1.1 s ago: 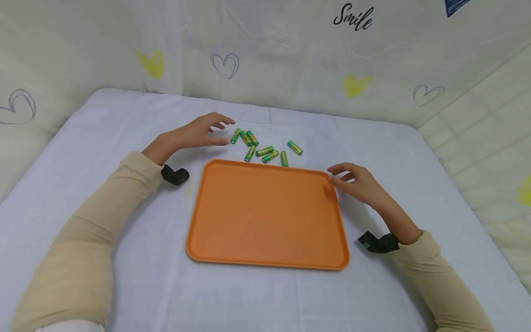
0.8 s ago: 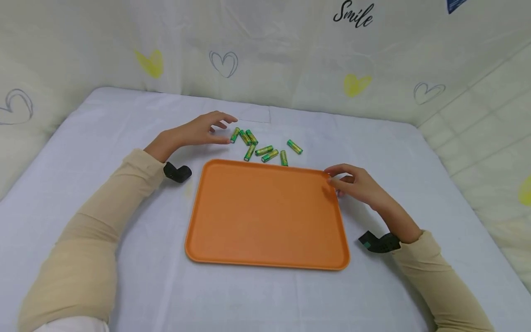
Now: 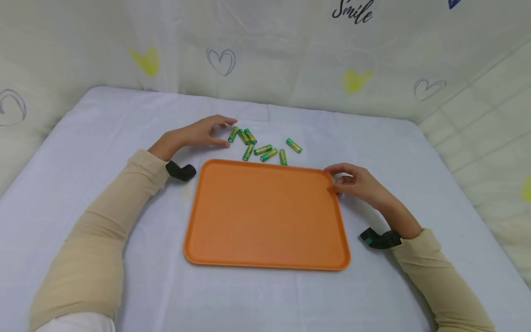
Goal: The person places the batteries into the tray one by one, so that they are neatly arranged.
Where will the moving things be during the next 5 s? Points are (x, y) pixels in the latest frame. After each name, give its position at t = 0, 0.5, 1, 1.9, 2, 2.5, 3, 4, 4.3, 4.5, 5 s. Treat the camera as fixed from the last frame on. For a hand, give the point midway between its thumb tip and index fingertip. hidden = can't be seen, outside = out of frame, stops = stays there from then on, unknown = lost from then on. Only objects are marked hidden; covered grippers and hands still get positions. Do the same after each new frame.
green and yellow battery: (233, 135) (233, 135) (232, 135) (231, 130) (234, 128) (242, 127) (260, 133) (304, 159) (315, 166) (319, 174) (325, 188)
left hand: (238, 134) (239, 135) (238, 136) (238, 131) (241, 129) (249, 130) (267, 135) (312, 162) (322, 169) (326, 176) (334, 190)

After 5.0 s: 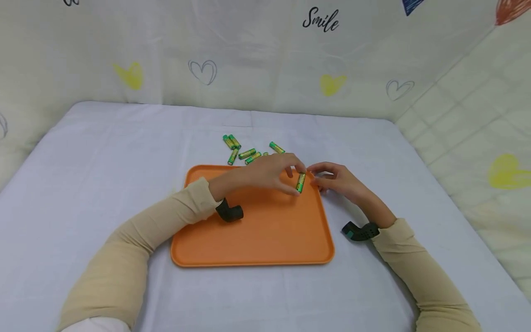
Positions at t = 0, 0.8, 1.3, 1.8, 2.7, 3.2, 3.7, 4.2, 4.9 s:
green and yellow battery: (300, 183) (312, 192) (313, 195) stops
left hand: (309, 185) (319, 194) (322, 197) (325, 199) (323, 197) (320, 189) (309, 173) (293, 159) (272, 146)

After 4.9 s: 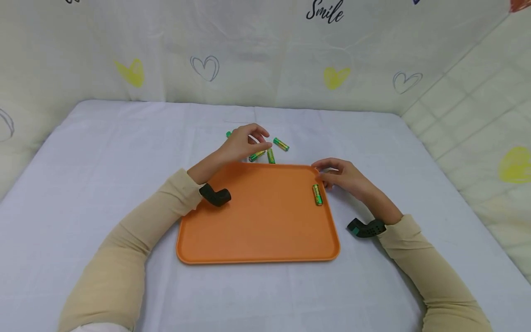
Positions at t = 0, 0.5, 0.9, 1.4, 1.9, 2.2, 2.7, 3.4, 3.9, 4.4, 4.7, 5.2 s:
green and yellow battery: (231, 138) (231, 138) (231, 138) (231, 138) (231, 137) (232, 138) (233, 138) (236, 134) (247, 136) (257, 140) (261, 141) (274, 146)
left hand: (276, 142) (260, 133) (248, 131) (241, 133) (240, 135) (240, 137) (241, 136) (245, 133) (256, 135) (266, 140) (271, 142) (284, 147)

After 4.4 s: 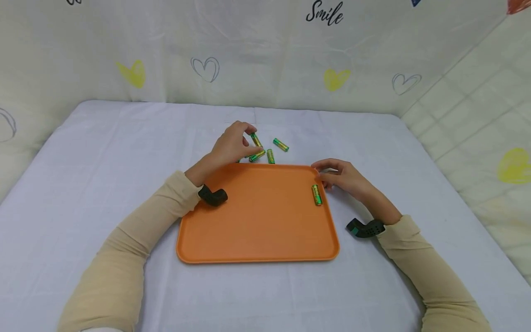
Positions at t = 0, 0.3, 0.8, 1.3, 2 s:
green and yellow battery: (256, 140) (261, 142) (274, 146) (287, 154) (298, 172)
left hand: (266, 141) (271, 143) (283, 147) (297, 156) (308, 174)

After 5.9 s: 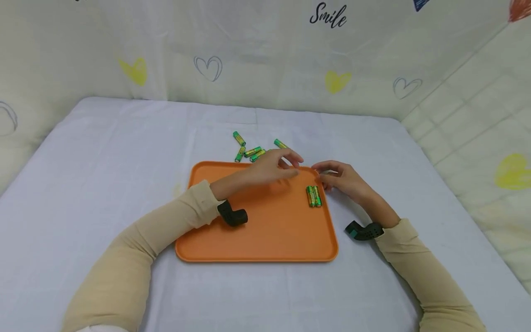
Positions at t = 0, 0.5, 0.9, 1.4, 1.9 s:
left hand: (308, 167) (293, 154) (285, 146) (274, 136) (263, 132)

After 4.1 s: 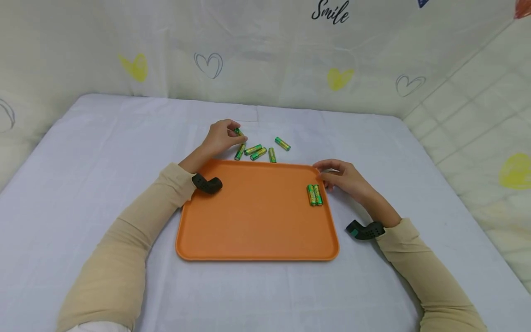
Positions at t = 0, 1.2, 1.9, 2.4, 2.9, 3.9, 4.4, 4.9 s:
green and yellow battery: (240, 134) (258, 136) (273, 144) (281, 151) (289, 162) (300, 181) (303, 190) (307, 194)
left hand: (250, 132) (268, 135) (284, 146) (291, 153) (298, 163) (310, 183) (314, 192) (318, 194)

